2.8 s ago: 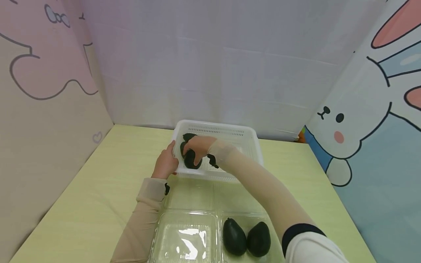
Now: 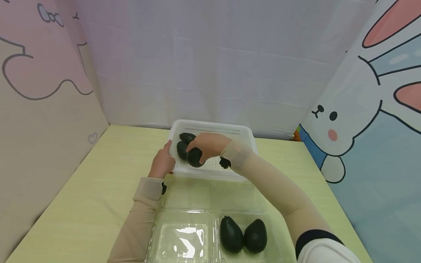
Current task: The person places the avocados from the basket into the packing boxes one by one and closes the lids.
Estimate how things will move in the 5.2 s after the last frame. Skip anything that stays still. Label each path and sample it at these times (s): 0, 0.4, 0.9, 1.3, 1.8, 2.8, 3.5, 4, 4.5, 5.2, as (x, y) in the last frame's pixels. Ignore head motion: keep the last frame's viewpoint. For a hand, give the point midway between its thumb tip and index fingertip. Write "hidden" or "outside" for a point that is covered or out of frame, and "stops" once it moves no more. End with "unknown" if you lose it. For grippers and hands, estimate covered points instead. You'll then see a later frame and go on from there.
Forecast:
dark green avocado: (195, 157) (197, 158) (198, 159) (200, 159) (201, 160) (204, 164) (208, 166) (211, 168) (212, 170) (215, 173)
right hand: (192, 158) (194, 159) (196, 160) (198, 160) (200, 162) (203, 165) (207, 167) (209, 170) (210, 171) (214, 175)

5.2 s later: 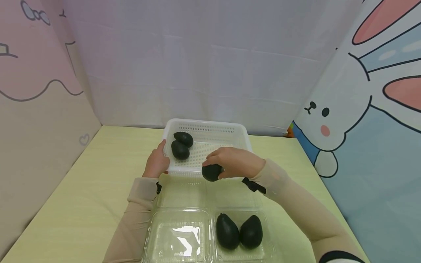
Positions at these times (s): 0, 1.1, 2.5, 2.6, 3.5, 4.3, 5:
dark green avocado: (212, 172) (221, 180) (234, 196) (236, 198) (244, 211) (248, 227) (251, 238)
right hand: (211, 174) (219, 183) (233, 198) (235, 200) (245, 213) (248, 228) (249, 241)

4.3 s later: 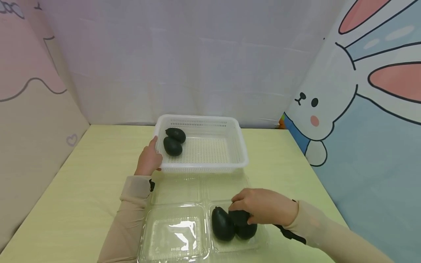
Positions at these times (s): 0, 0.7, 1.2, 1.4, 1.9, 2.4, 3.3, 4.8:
dark green avocado: (239, 217) (242, 228) (243, 233) (243, 234) (239, 235) (237, 238) stops
left hand: (155, 145) (155, 145) (155, 145) (155, 145) (155, 145) (155, 145) (155, 144) (167, 152)
right hand: (239, 218) (241, 230) (243, 235) (241, 234) (239, 230) (241, 240) (243, 242) (247, 199)

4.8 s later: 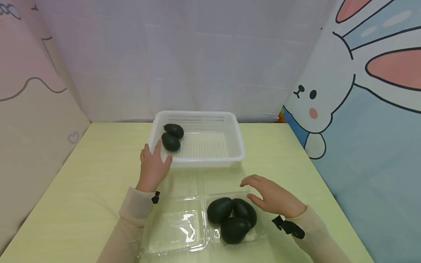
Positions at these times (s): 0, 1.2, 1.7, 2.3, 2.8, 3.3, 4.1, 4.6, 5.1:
clear plastic clamshell box: (231, 211) (231, 211) (231, 211) (231, 211) (232, 210) (235, 213) (241, 219) (242, 222) (239, 210)
left hand: (164, 147) (208, 176) (217, 183) (218, 183) (217, 185) (215, 184) (217, 184) (215, 189) (210, 178)
right hand: (243, 192) (252, 181) (250, 180) (247, 178) (247, 184) (255, 189) (263, 196) (266, 199) (264, 186)

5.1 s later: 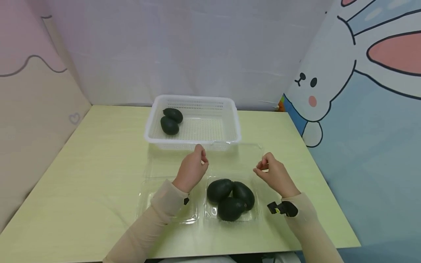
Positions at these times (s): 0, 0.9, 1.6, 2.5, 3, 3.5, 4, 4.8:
clear plastic clamshell box: (232, 189) (233, 194) (232, 197) (233, 198) stops
left hand: (205, 159) (208, 178) (207, 200) (204, 206) (206, 204) stops
right hand: (258, 169) (265, 173) (260, 189) (261, 199) (261, 200) (262, 200) (262, 200) (262, 204)

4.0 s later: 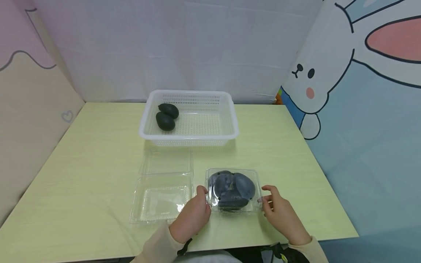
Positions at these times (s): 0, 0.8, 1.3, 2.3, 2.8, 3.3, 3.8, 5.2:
dark green avocado: (232, 201) (232, 201) (230, 192) (229, 189) (229, 189) (228, 184) (223, 175) (223, 176)
clear plastic clamshell box: (233, 191) (233, 191) (232, 182) (230, 179) (230, 179) (229, 174) (223, 167) (222, 167)
dark green avocado: (221, 182) (221, 182) (220, 174) (218, 172) (218, 171) (217, 168) (212, 161) (211, 161)
dark green avocado: (244, 186) (244, 186) (243, 177) (241, 175) (241, 174) (240, 170) (234, 162) (233, 163)
left hand: (206, 198) (206, 198) (205, 188) (204, 186) (204, 186) (205, 183) (203, 180) (184, 175)
right hand: (260, 194) (260, 198) (258, 188) (256, 186) (256, 184) (254, 179) (248, 170) (248, 160)

